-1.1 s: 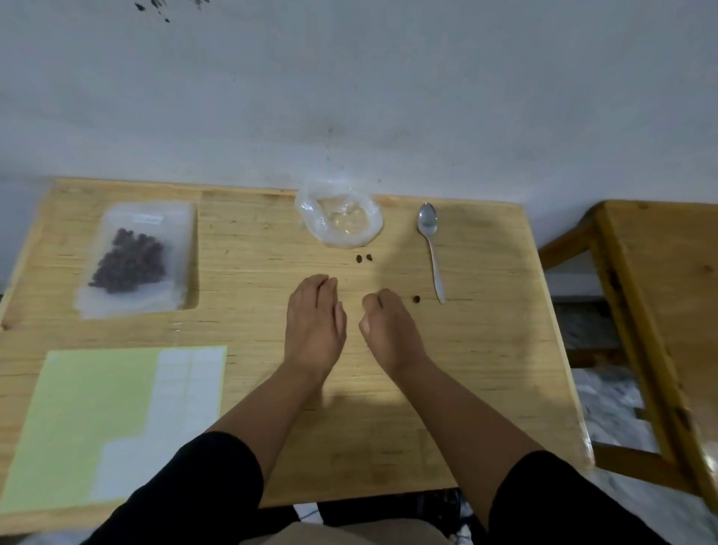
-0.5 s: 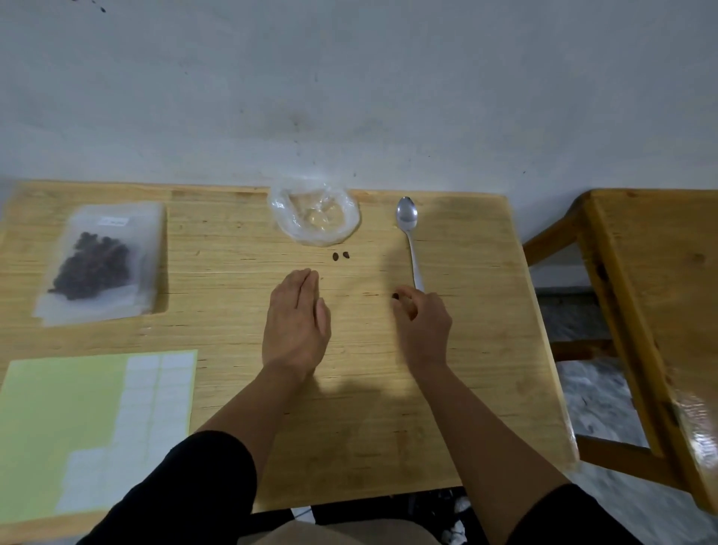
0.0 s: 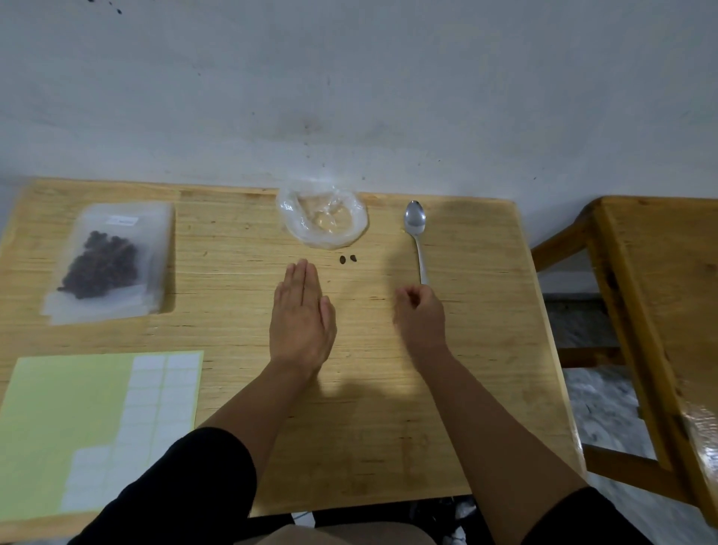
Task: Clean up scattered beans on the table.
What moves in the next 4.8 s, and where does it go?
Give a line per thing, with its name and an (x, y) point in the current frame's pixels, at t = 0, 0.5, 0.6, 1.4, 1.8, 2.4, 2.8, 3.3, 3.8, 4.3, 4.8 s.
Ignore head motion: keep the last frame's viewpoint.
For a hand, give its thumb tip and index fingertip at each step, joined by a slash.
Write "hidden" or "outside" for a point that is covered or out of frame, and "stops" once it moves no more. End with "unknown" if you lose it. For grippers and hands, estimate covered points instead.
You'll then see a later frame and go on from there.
left hand: (323, 295)/(305, 262) (322, 291)/(301, 258) (321, 291)/(301, 259) (319, 291)/(300, 259) (319, 291)/(300, 258) (319, 291)/(300, 258) (318, 290)/(300, 259) (318, 290)/(298, 259) (325, 300)/(309, 265) (393, 394)/(399, 345) (489, 491)/(490, 448)
right hand: (398, 290)/(395, 291) (357, 253)/(360, 243) (353, 254)/(355, 246) (357, 263)/(352, 264) (372, 255)/(369, 253) (341, 257)/(344, 254) (342, 260)/(349, 261) (355, 251)/(355, 258) (378, 291)/(369, 287) (455, 411)/(449, 413) outside

